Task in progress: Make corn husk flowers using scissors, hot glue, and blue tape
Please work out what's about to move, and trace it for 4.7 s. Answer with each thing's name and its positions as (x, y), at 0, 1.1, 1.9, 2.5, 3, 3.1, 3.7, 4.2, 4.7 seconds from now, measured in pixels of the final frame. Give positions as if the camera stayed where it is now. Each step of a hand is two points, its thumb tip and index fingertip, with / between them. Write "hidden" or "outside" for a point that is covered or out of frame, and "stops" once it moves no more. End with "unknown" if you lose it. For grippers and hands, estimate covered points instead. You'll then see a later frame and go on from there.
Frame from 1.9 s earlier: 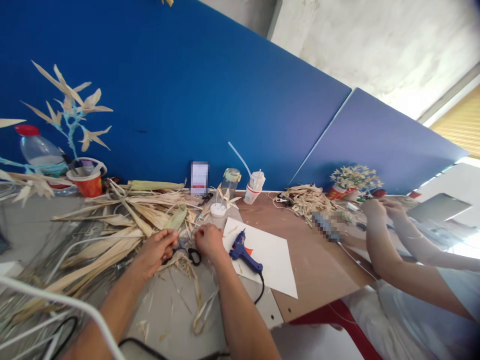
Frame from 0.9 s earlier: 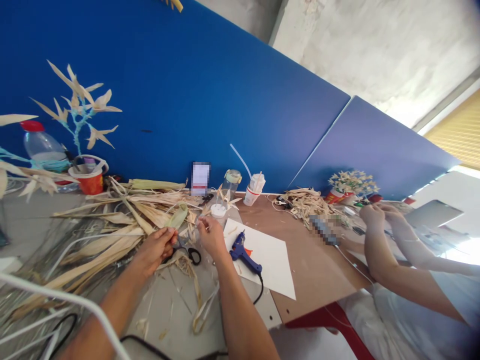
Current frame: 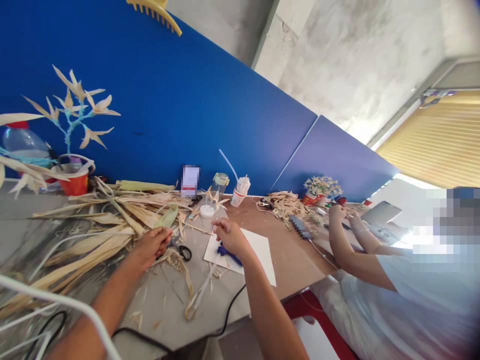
thin wooden stick: (197, 229) hidden (201, 223) (199, 208) (203, 204) (202, 203) (175, 221) (175, 224) (190, 219)
right hand: (215, 228)/(209, 225) (194, 229)/(188, 230) (215, 228)/(212, 225) (205, 217)/(200, 214) (205, 210)/(203, 203) (202, 211)/(195, 208) (183, 234)/(174, 236) (183, 231)/(176, 233) (194, 228)/(189, 227)

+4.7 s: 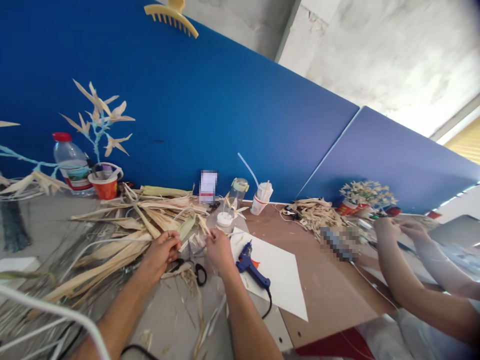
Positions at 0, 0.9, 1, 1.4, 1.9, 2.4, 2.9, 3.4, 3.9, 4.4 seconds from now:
thin wooden stick: (205, 227) (218, 218) (216, 219) (192, 234) (209, 221) (224, 220) (209, 227) (172, 256) (214, 224) (217, 224)
left hand: (183, 236)/(179, 237) (189, 238)/(187, 238) (190, 237)/(188, 238) (192, 239)/(187, 246) (190, 239)/(186, 242) (188, 239)/(185, 239) (177, 231)/(178, 231) (172, 231)/(174, 230) (178, 234)/(179, 234) (184, 245)/(183, 250)
right hand: (209, 238)/(205, 236) (210, 225)/(211, 227) (207, 228)/(210, 225) (188, 248)/(190, 240) (206, 230)/(206, 230) (217, 226)/(218, 229) (202, 237)/(199, 237) (184, 270)/(181, 270) (206, 231)/(205, 239) (208, 231)/(207, 236)

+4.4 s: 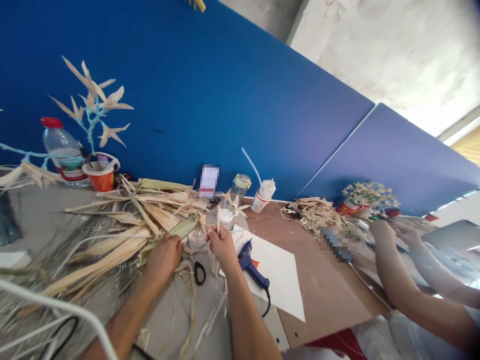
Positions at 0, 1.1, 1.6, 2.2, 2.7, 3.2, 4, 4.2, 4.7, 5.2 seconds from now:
thin wooden stick: (218, 222) (208, 226) (218, 223) (221, 220) (188, 233) (192, 237) (205, 227) (227, 226) (204, 223) (199, 227)
small pale corn husk petal: hidden (193, 243) (195, 235) (196, 231) hidden hidden (197, 238) (190, 227) (195, 237) (196, 229)
left hand: (184, 242)/(182, 247) (193, 242)/(186, 245) (189, 234)/(188, 239) (190, 235)/(184, 243) (194, 236)/(187, 247) (196, 240)/(189, 251) (189, 236)/(181, 245) (183, 230)/(174, 238) (196, 237)/(190, 245) (189, 234)/(183, 241)
right hand: (209, 229)/(207, 234) (197, 236)/(199, 240) (206, 230)/(208, 236) (215, 220)/(211, 230) (192, 234)/(189, 254) (192, 237)/(199, 255) (212, 226)/(220, 247) (226, 218)/(223, 237) (199, 227)/(201, 244) (198, 229)/(196, 239)

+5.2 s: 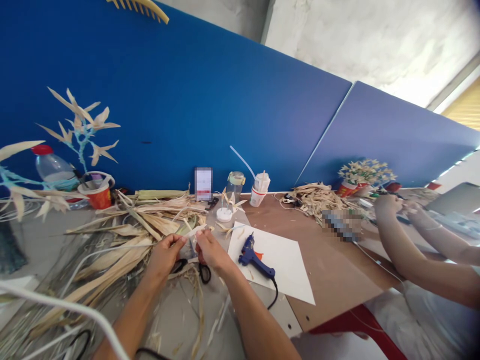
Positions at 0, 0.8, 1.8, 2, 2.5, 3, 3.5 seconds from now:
thin wooden stick: (197, 229) (190, 236) (201, 226) (223, 229) (206, 231) (206, 232) (196, 233)
small pale corn husk petal: (194, 231) (191, 247) (195, 239) (191, 232) (195, 234) (197, 236) (188, 230)
right hand: (197, 230)/(196, 241) (195, 235)/(204, 251) (200, 228)/(206, 246) (222, 215)/(227, 234) (198, 229)/(204, 236) (198, 232)/(206, 239) (187, 241)/(194, 245)

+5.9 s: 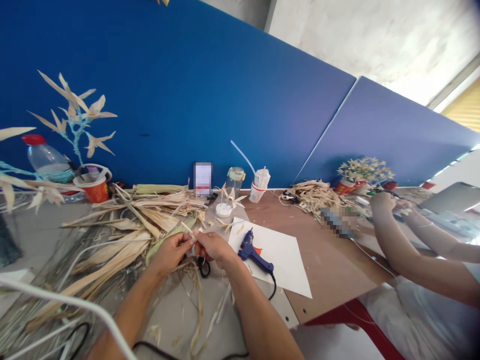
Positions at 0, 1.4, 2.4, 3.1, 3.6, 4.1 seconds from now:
thin wooden stick: (190, 232) (214, 220) (206, 223) (210, 220) (213, 219) (217, 220)
small pale corn husk petal: (193, 238) (185, 227) (194, 237) (196, 237) (196, 237) (192, 233)
left hand: (198, 239)/(192, 248) (184, 230)/(183, 234) (195, 236)/(194, 235) (195, 241)/(196, 243) (194, 239)/(196, 238) (190, 236)/(191, 236)
right hand: (193, 229)/(197, 252) (203, 225)/(212, 233) (194, 233)/(198, 235) (199, 229)/(202, 232) (203, 226)/(206, 229) (209, 230)/(208, 232)

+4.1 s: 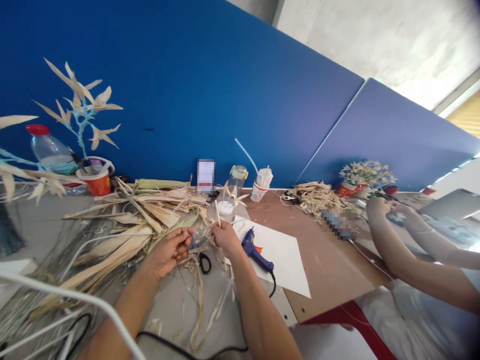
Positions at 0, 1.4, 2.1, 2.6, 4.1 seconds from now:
thin wooden stick: (218, 217) (206, 223) (210, 222) (214, 217) (214, 241)
small pale corn husk petal: (194, 229) (198, 227) (195, 220) (190, 219) (190, 219)
left hand: (192, 232)/(193, 233) (197, 236)/(195, 236) (194, 233)/(189, 231) (190, 234)/(184, 229) (188, 234)/(183, 229)
right hand: (210, 227)/(210, 229) (202, 230)/(194, 230) (207, 231)/(201, 230) (208, 224)/(205, 229) (215, 220)/(217, 223)

